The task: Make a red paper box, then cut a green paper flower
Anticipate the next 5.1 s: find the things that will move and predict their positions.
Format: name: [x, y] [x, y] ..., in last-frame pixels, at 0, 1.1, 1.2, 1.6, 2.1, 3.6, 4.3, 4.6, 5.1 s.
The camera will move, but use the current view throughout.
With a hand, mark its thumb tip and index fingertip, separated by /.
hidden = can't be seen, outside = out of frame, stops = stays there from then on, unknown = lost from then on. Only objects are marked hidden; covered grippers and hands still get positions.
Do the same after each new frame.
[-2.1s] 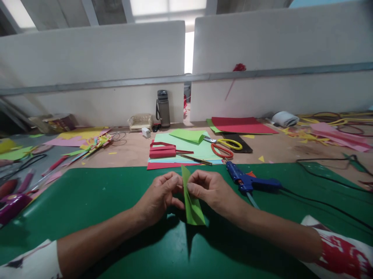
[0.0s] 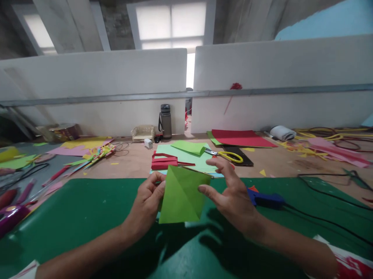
light green paper square: [182, 195] [197, 216] [201, 215] [237, 212] [260, 203] [174, 218] [177, 223] stops
blue hot glue gun: [261, 198] [261, 198] [244, 190] [251, 195] [285, 175] stops
yellow and black utility knife: [197, 171] [197, 171] [197, 171] [197, 171] hidden [200, 177] [196, 185] [194, 189] [188, 187]
left hand: [173, 183]/[169, 187] [187, 195]/[182, 185] [192, 194]/[186, 185] [222, 192]/[212, 183] [240, 186]/[229, 177] [169, 192]/[174, 187] [192, 198]/[192, 194] [196, 194]/[199, 199] [202, 198]/[208, 198]
right hand: [201, 184]/[203, 168] [229, 202]/[228, 207] [243, 197]/[240, 198] [265, 207]/[256, 199] [287, 186]/[288, 180] [212, 181]/[208, 180] [205, 195]/[209, 202] [201, 196]/[203, 208] [196, 193]/[203, 213]

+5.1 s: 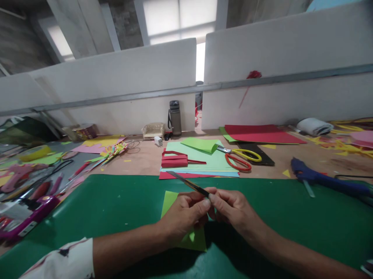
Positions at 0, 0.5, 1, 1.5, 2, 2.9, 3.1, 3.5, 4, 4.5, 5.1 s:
light green paper square: [185, 229] [185, 229] [185, 229] [182, 219] [180, 222] [168, 241] [168, 239] [186, 197] [193, 190] [194, 208] [198, 216]
yellow and black utility knife: [198, 189] [203, 185] [229, 188] [227, 193] [230, 199] [192, 190] [189, 189] [216, 182] [232, 181] [227, 178] [222, 184]
left hand: [214, 201]/[221, 201] [205, 193]/[209, 201] [175, 185]/[167, 191] [181, 199]/[183, 208] [180, 197]/[185, 184] [175, 181]/[178, 183] [170, 180]/[175, 182] [171, 174]/[167, 167] [177, 184]/[173, 187] [184, 189]/[176, 189] [190, 192]/[180, 193]
right hand: [207, 195]/[215, 217] [207, 193]/[215, 210] [233, 193]/[241, 201] [231, 196]/[238, 206] [235, 203]/[241, 214] [187, 204]/[195, 205] [183, 208]/[190, 205] [202, 186]/[208, 192] [215, 185]/[219, 193] [209, 185]/[214, 190] [205, 199]/[215, 204]

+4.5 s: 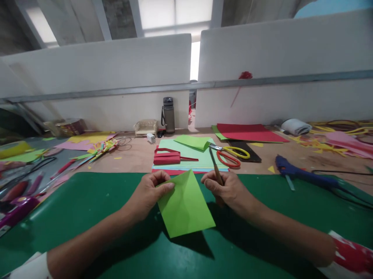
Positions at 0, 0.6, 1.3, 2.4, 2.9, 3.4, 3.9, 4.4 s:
light green paper square: [185, 204] [189, 211] [191, 197] [175, 181] [170, 201] [173, 206] stops
yellow and black utility knife: [217, 173] [212, 179] [208, 174] [213, 191] [204, 211] [202, 209] [207, 221] [208, 223]
left hand: [176, 185]/[167, 185] [181, 188]/[172, 189] [181, 189]/[177, 173] [170, 175]/[171, 172] [164, 197]/[162, 192] [177, 204]/[188, 200] [179, 203]/[187, 198] [178, 202]/[187, 196]
right hand: [201, 180]/[205, 185] [195, 194]/[206, 199] [198, 194]/[204, 193] [218, 192]/[220, 198] [209, 211]/[212, 215] [207, 208]/[206, 210] [212, 221]/[209, 223] [216, 224]/[213, 226]

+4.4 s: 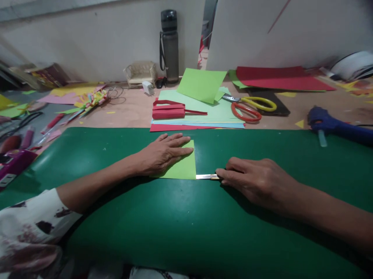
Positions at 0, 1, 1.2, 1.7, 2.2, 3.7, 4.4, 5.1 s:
yellow and black utility knife: [214, 177] [217, 179] [219, 181] [220, 184] [222, 182] [204, 183] [203, 177] [199, 184]
right hand: [225, 178]/[220, 179] [227, 180]/[223, 185] [228, 184]/[227, 191] [228, 187]/[227, 193] [230, 186]/[228, 191] [211, 185]/[211, 191] [209, 178]/[206, 182] [205, 188]/[205, 193]

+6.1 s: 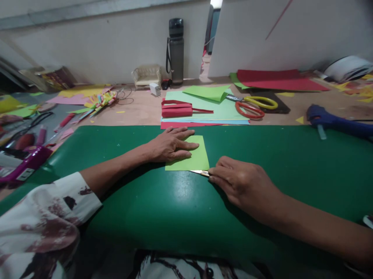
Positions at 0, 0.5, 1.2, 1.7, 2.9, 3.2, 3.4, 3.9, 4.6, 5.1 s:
light green paper square: [187, 155] [188, 154] hidden hidden [190, 157] [190, 156] [190, 155] [204, 138] [218, 144] [206, 149]
yellow and black utility knife: [206, 174] [203, 175] [194, 175] [187, 176] hidden hidden hidden [251, 141] stops
right hand: [214, 177]/[213, 181] [209, 176]/[211, 183] [200, 176]/[204, 183] [196, 178]/[199, 185] [198, 147]/[200, 140] [197, 145]/[196, 137] [194, 146]/[199, 142] [219, 130]/[225, 135] [231, 124]/[240, 132] [236, 155]/[219, 156]

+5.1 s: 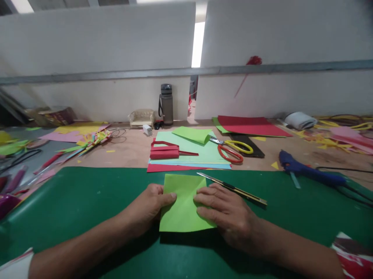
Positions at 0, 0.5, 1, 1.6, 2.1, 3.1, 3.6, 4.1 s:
light green paper square: [185, 204] [192, 212] [193, 213] [190, 209] [190, 212] stops
left hand: [182, 193]/[186, 197] [182, 238]/[187, 234] [177, 212]/[178, 216] [178, 216]/[186, 197] outside/[201, 220] outside/[204, 223] outside/[205, 227] outside/[206, 226]
right hand: [215, 212]/[198, 213] [215, 221]/[205, 228] [208, 208]/[200, 186] [205, 205]/[202, 199] [202, 203]/[203, 212] [208, 205]/[202, 190] [214, 206]/[209, 194] [215, 206]/[210, 199]

